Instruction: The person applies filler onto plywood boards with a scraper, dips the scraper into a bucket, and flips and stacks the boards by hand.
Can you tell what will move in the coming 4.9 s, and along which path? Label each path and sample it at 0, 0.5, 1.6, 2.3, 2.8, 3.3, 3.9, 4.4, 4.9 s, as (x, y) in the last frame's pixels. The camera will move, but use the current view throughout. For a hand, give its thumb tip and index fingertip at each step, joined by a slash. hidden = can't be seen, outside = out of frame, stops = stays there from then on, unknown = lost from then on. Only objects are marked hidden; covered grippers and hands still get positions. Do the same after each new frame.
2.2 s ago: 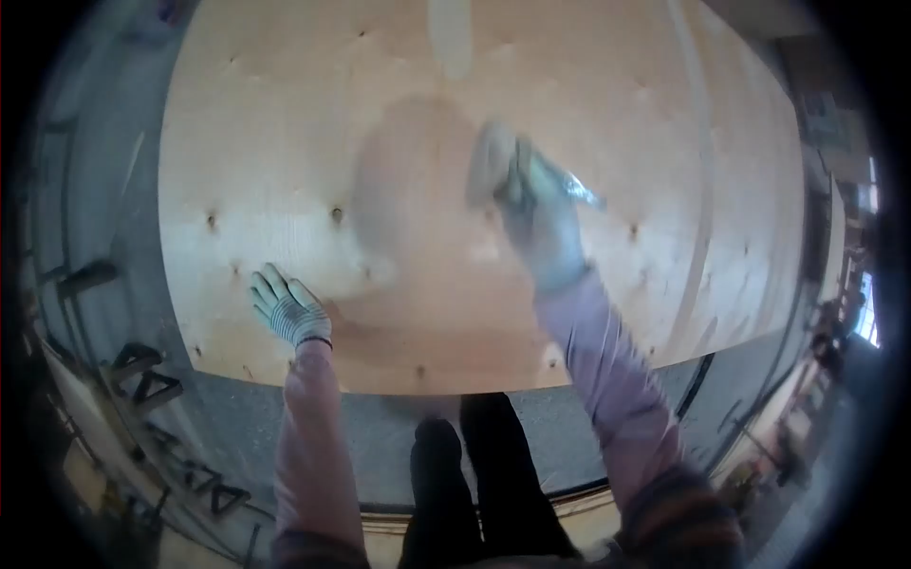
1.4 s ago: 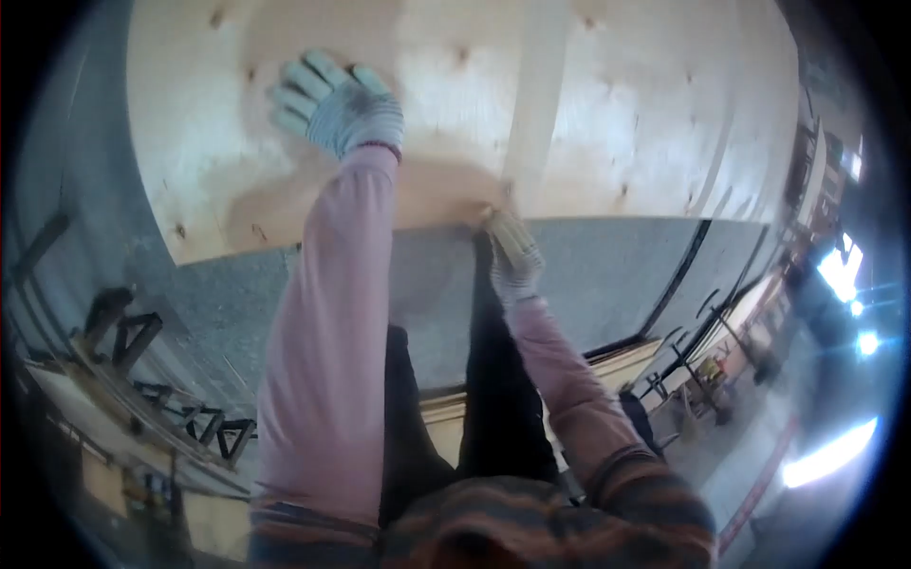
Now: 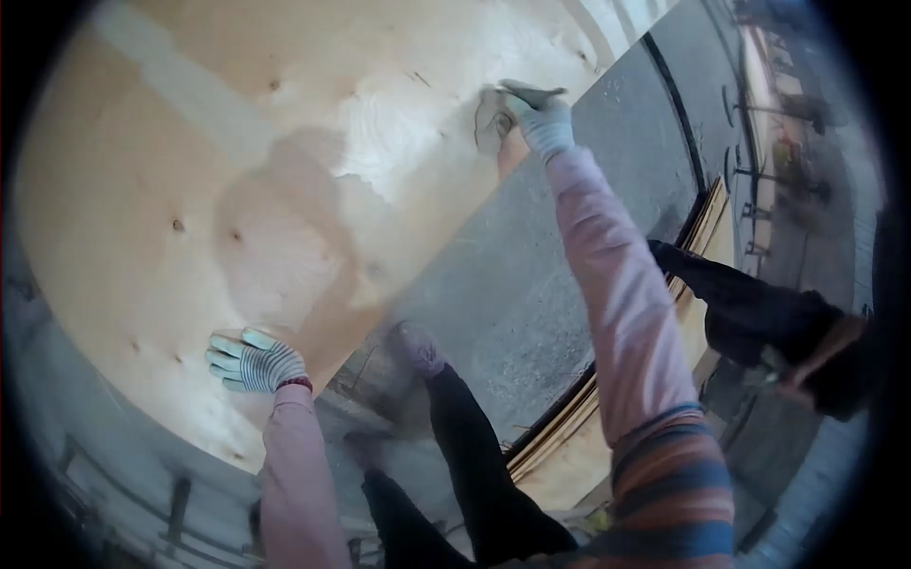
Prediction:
metal scraper with filler: (510, 102) (340, 403) (208, 464) hidden hidden hidden hidden hidden hidden
left hand: (243, 328)/(211, 337) (207, 427)/(187, 415) outside (169, 566)/(171, 561) unknown
right hand: (505, 109)/(504, 96) (333, 405)/(325, 394) (225, 472)/(207, 470) unknown

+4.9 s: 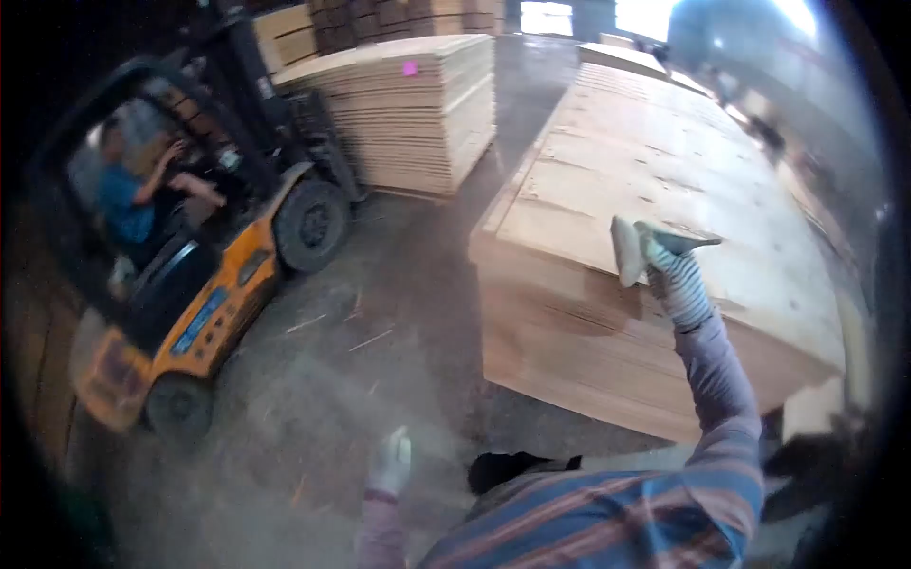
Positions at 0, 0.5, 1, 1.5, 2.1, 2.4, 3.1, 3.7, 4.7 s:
metal scraper with filler: (651, 243) (560, 180) (569, 156) (540, 187) (626, 103) (718, 176) (550, 102) (605, 132) (569, 217)
left hand: (408, 443)/(405, 433) (433, 239)/(442, 227) (498, 174)/(510, 160) (504, 158)/(521, 148) (558, 115)/(567, 111) (556, 117)/(566, 115) (539, 97)/(553, 91) (503, 142)/(515, 135) (528, 166)/(546, 164)
right hand: (652, 244)/(640, 228) (553, 177)/(559, 171) (569, 153)/(574, 156) (538, 186)/(546, 186) (628, 96)/(635, 102) (725, 167)/(731, 172) (546, 101)/(553, 102) (612, 116)/(624, 130) (566, 213)/(577, 219)

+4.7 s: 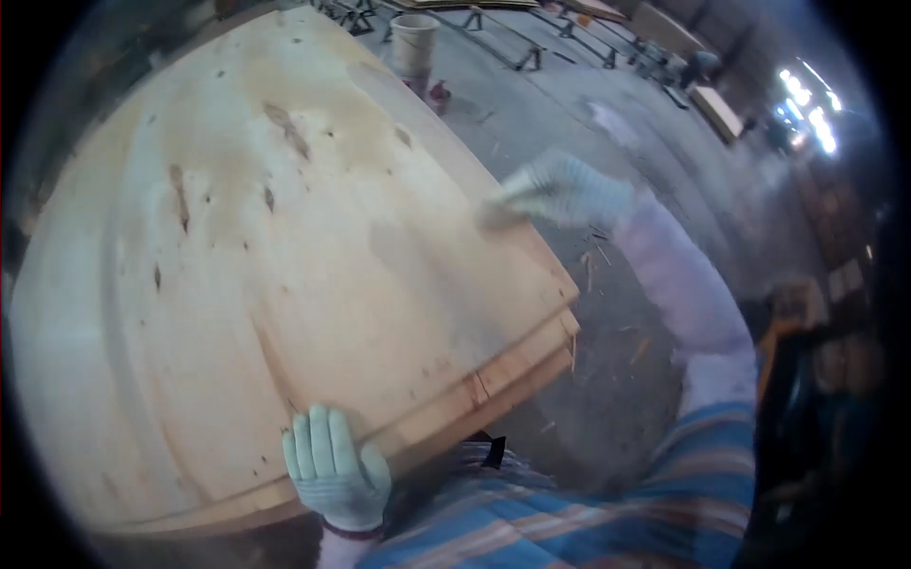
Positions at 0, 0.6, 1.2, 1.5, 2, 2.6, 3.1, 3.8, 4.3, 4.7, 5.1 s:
metal scraper with filler: (507, 206) (339, 293) (204, 532) (79, 488) hidden hidden hidden hidden hidden hidden hidden
left hand: (366, 446)/(334, 416) (320, 502)/(296, 486) (233, 551)/(204, 533) (130, 552)/(116, 543) (104, 530)/(92, 517) unknown
right hand: (506, 213)/(489, 204) (349, 282)/(341, 269) (188, 520)/(185, 487) (76, 491)/(71, 467) unknown

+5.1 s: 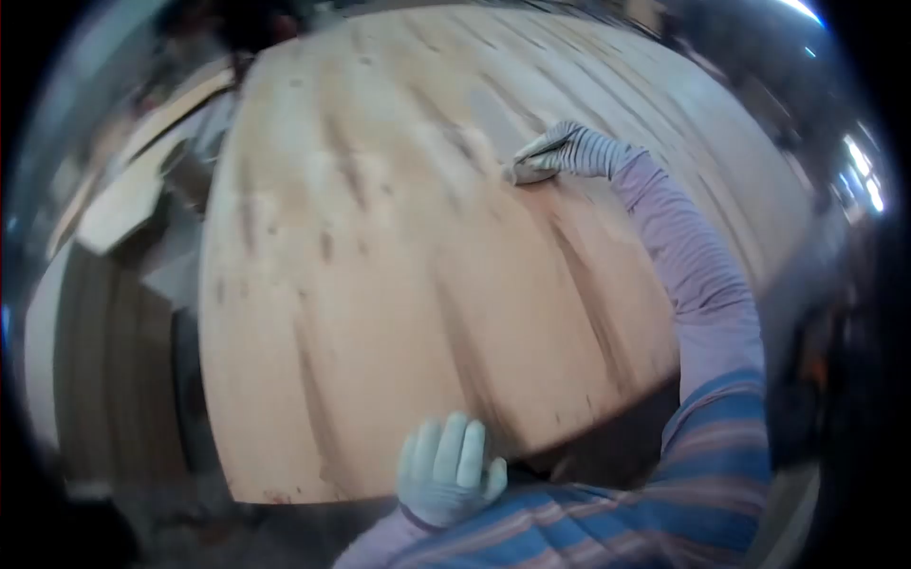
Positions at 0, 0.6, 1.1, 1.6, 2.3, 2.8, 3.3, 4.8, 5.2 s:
metal scraper with filler: (530, 161) (530, 383) (365, 204) (254, 204) (718, 208) (710, 151) (704, 128) (710, 156) (825, 278)
left hand: (491, 463)/(472, 428) (244, 479)/(224, 453) (245, 480)/(234, 456) (242, 490)/(231, 469) (394, 526)/(378, 509) unknown
right hand: (531, 162)/(519, 155) (513, 381)/(495, 353) (348, 210)/(365, 197) (246, 223)/(264, 218) (710, 190)/(705, 182) unknown

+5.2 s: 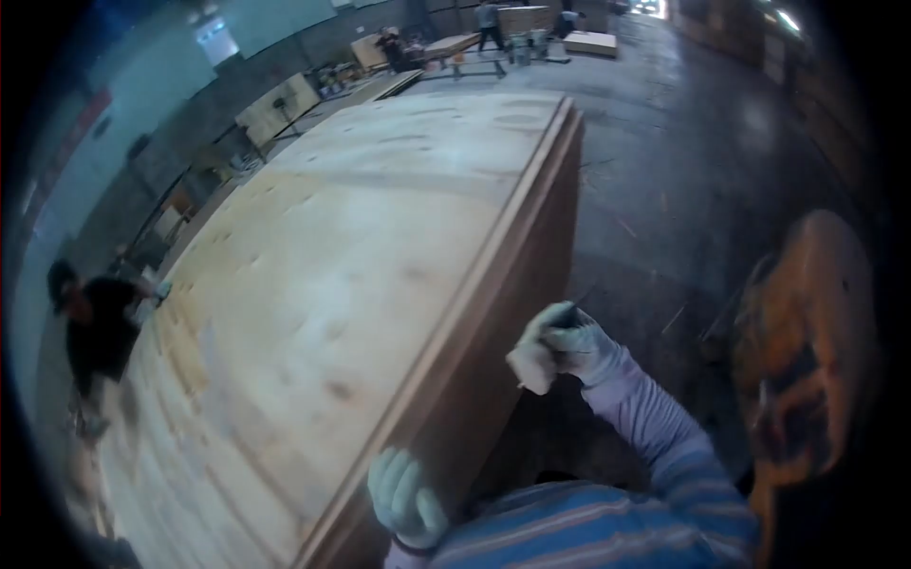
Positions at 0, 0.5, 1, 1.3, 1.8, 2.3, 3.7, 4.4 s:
metal scraper with filler: (542, 351) (694, 222) (719, 178) (645, 103) (520, 56) (412, 91) (375, 73) (308, 102)
left hand: (425, 489)/(415, 467) (617, 228)/(613, 209) (601, 107)/(594, 94) (576, 98)/(566, 90) (574, 79)/(565, 76) (515, 90)/(516, 93) (386, 98)/(381, 97) (381, 98)/(380, 96)
right hand: (545, 342)/(528, 334) (708, 218)/(700, 207) (723, 172)/(716, 164) (647, 97)/(640, 97) (520, 57)/(518, 60) (415, 90)/(413, 95) (375, 72)/(372, 77) (310, 102)/(308, 104)

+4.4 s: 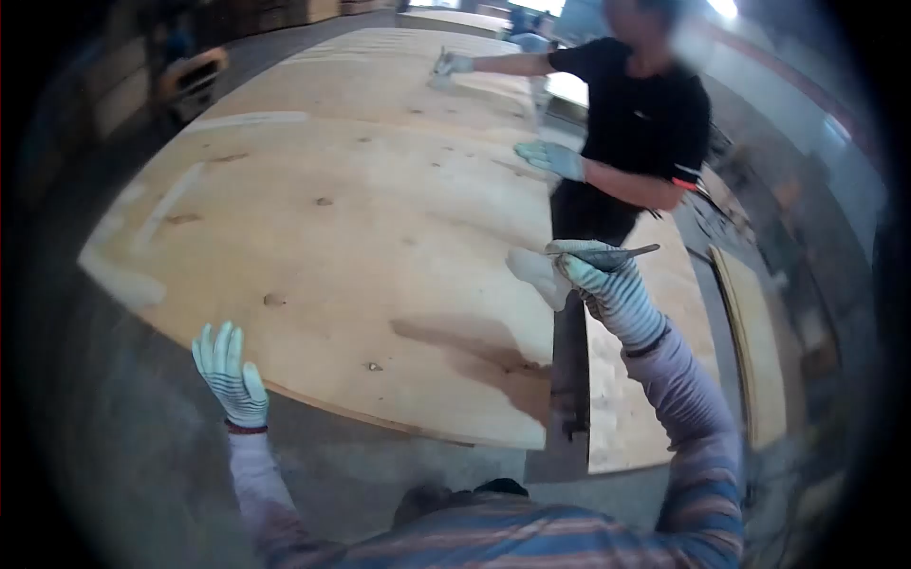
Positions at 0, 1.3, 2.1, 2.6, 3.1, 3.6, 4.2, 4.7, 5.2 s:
metal scraper with filler: (569, 262) (373, 129) (397, 83) (431, 146) (491, 168) (414, 268) (486, 248) (398, 122) (242, 213)
left hand: (252, 369)/(234, 338) (512, 411)/(488, 402) (516, 410)/(487, 413) (523, 378)/(496, 368) (500, 425)/(450, 420) (492, 426)/(439, 423) (410, 431)/(360, 430) (409, 408)/(360, 417) (410, 412)/(364, 429)
right hand: (567, 265)/(554, 250) (362, 118)/(356, 115) (390, 78)/(382, 79) (430, 150)/(418, 149) (477, 171)/(466, 169) (410, 279)/(399, 279) (472, 252)/(455, 248) (390, 111)/(391, 113) (235, 208)/(231, 216)

